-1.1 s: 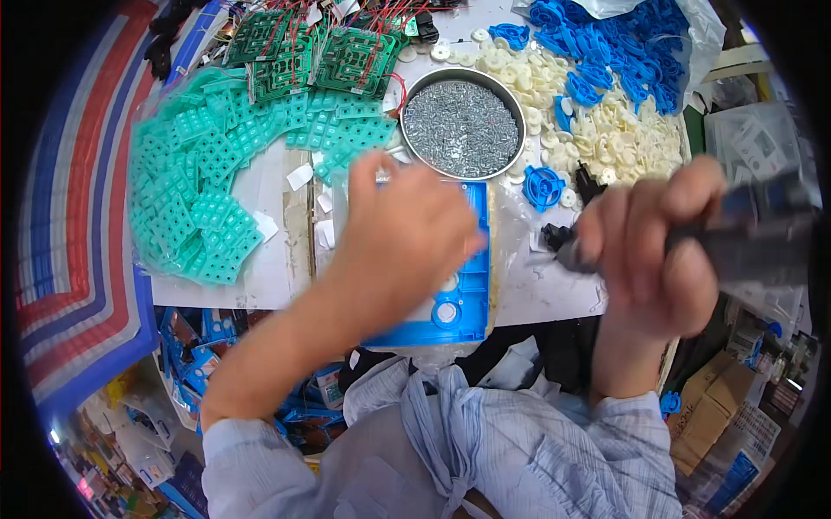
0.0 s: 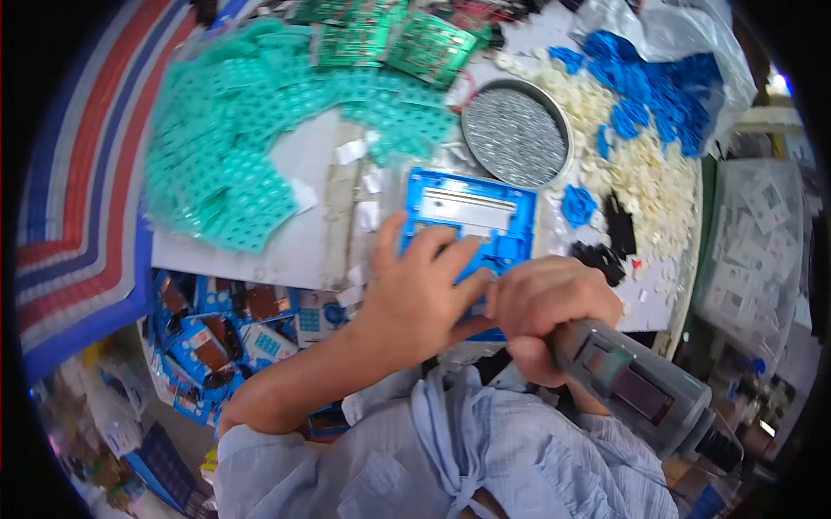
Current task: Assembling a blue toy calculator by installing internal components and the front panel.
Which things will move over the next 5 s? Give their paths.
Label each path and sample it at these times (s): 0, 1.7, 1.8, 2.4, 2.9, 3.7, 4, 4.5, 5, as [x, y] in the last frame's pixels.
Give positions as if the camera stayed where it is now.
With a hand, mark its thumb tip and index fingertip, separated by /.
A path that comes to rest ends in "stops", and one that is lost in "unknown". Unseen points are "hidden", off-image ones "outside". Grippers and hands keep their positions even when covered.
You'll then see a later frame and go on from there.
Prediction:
gray electric screwdriver: [634, 381] [790, 206] stops
green rubber keypad: hidden [447, 302] [458, 288] [428, 260] [424, 255] stops
left hand: [482, 322]/[478, 283] [403, 295]/[383, 233] [399, 286]/[372, 219] [376, 291]/[401, 278] [382, 308]/[404, 285] [383, 315]/[407, 261] [374, 325]/[393, 287] [377, 322]/[397, 283] [386, 324]/[411, 284]
right hand: [500, 341]/[532, 321] [470, 305]/[462, 273] [478, 297]/[473, 268] [438, 267]/[439, 233] [436, 354]/[431, 263] [456, 362]/[449, 279] [450, 368]/[445, 294] [497, 354]/[497, 308] [530, 341]/[540, 315]

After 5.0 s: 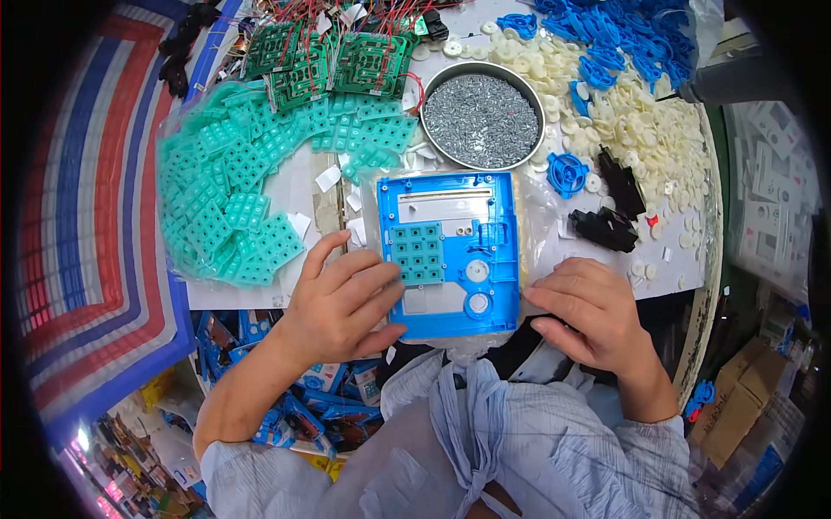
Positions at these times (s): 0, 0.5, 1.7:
left hand: [394, 328]/[406, 288] [422, 335]/[437, 286] [387, 346]/[390, 322]
right hand: [533, 325]/[535, 297] [540, 330]/[539, 308] [608, 251]/[614, 203]

